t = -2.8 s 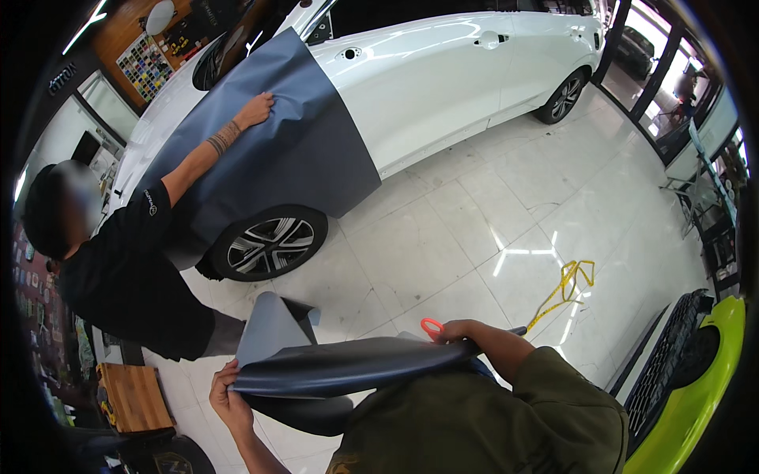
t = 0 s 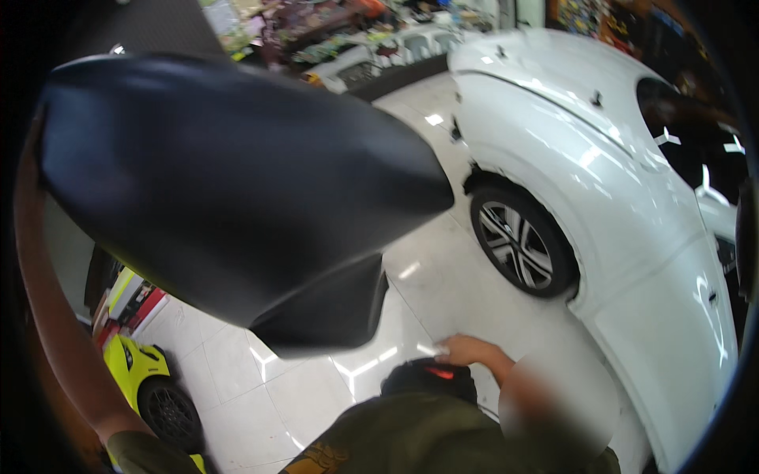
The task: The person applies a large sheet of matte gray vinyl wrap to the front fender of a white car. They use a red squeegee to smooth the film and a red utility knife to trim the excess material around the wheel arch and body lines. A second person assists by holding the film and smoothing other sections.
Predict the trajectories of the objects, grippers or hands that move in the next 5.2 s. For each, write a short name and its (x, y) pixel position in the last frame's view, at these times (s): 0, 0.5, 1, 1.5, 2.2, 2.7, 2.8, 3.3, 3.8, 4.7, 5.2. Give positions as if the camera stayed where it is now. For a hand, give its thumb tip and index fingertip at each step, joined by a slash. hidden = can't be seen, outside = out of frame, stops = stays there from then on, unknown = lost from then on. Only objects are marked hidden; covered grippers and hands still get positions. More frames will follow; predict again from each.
dark gray vinyl wrap sheet: hidden (113, 343) outside outside outside outside outside outside outside outside outside
right hand: (442, 356)/(438, 342) (75, 238)/(83, 230) (183, 428)/(202, 459) outside outside outside outside outside outside outside outside

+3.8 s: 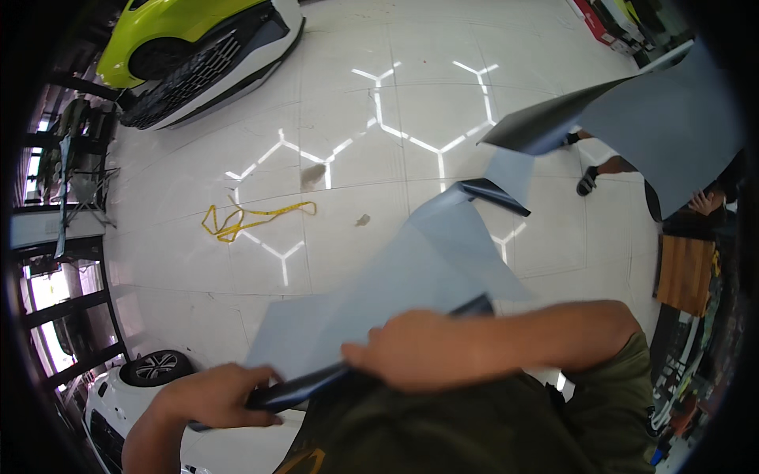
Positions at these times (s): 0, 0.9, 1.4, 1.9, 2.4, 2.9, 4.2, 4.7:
dark gray vinyl wrap sheet: (379, 306) (324, 364) (324, 353) (329, 352) (357, 349) (356, 347) (320, 334) (347, 338)
left hand: (278, 422)/(272, 387) (256, 473)/(247, 434) (330, 433)/(329, 396) (340, 403)/(343, 365) (349, 414)/(348, 365) (350, 420)/(341, 374) (305, 378)/(309, 378) (339, 383)/(328, 377)
right hand: (391, 367)/(371, 347) (378, 437)/(339, 408) (394, 413)/(363, 383) (415, 358)/(374, 336) (415, 365)/(375, 342) (410, 373)/(373, 358) (379, 371)/(349, 343) (414, 365)/(387, 334)

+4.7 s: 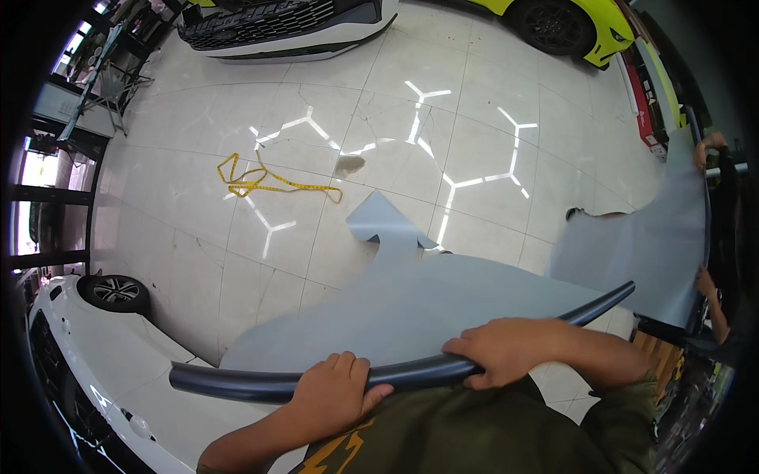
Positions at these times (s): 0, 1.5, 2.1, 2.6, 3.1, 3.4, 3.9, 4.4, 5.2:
dark gray vinyl wrap sheet: (403, 338) (490, 127) (553, 97) (580, 96) (566, 52) (590, 45) (638, 40) (662, 57) (680, 57)
left hand: (383, 381)/(360, 372) (478, 118)/(448, 136) (511, 65)/(486, 68) (548, 45)/(537, 46) (555, 34)/(553, 36) (580, 25)/(578, 33) (634, 31)/(632, 28) (663, 58)/(660, 59) (678, 52)/(678, 56)
right hand: (468, 376)/(447, 343) (543, 163)/(536, 139) (568, 103)/(564, 92) (582, 90)/(582, 92) (574, 62)/(576, 71) (596, 55)/(592, 64) (650, 59)/(641, 60) (665, 58)/(668, 71) (685, 74)/(680, 73)

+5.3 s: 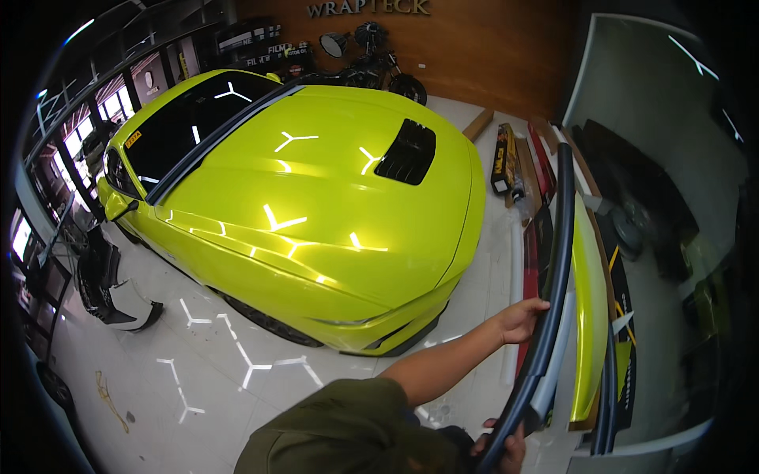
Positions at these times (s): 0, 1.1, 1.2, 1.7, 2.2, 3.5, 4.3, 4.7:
dark gray vinyl wrap sheet: (551, 320) (524, 367) (516, 374) (499, 419) (543, 419) (605, 234) (567, 252) (557, 216)
left hand: (549, 299)/(559, 301) (519, 411)/(498, 396) (513, 419)/(486, 401) outside/(465, 451) outside/(506, 457) (607, 272)/(587, 248) (560, 248)/(561, 255) (551, 212)/(553, 221)
right hand: (505, 437)/(504, 410) (549, 305)/(530, 315) (532, 309)/(517, 320) (518, 340)/(500, 336) (588, 329)/(559, 321) (599, 306)/(611, 275) (581, 283)/(572, 271) (571, 242)/(566, 233)

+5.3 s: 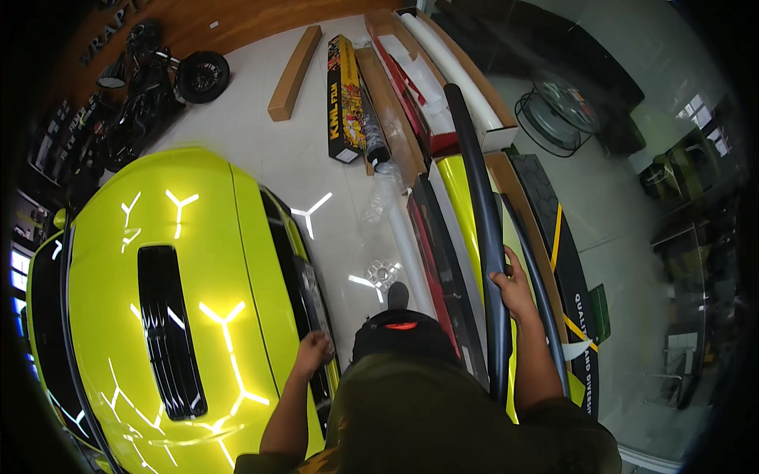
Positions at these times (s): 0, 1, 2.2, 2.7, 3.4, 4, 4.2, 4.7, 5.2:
dark gray vinyl wrap sheet: (490, 243) (448, 105) (525, 362) (534, 386) hidden hidden hidden hidden hidden
left hand: (328, 338)/(325, 333) (290, 295)/(294, 303) (339, 276)/(342, 270) (380, 344)/(380, 339) (490, 389)/(489, 386) (488, 472)/(486, 469) (477, 465)/(476, 461) outside outside
right hand: (492, 276)/(502, 246) (449, 119)/(454, 107) (518, 382)/(524, 370) (514, 408)/(522, 402) (321, 454)/(321, 451) outside outside outside outside

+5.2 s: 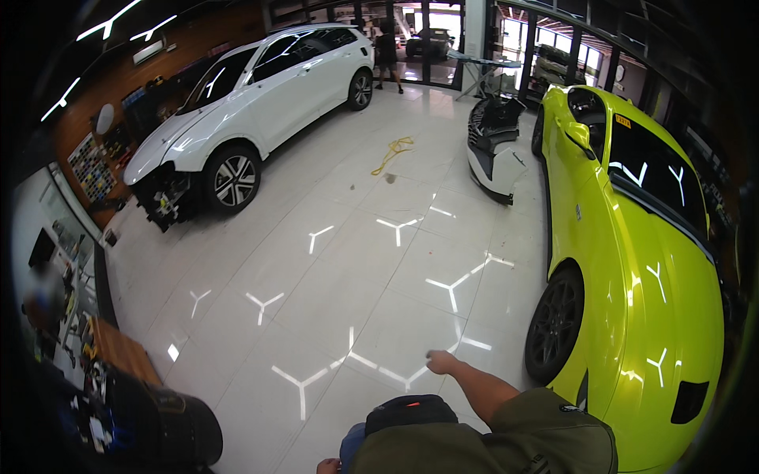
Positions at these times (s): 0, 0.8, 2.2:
left hand: (338, 456)/(341, 457) (336, 232)/(334, 237) (367, 154)/(363, 162)
right hand: (429, 363)/(429, 358) (451, 308)/(454, 315) (395, 95)/(396, 97)

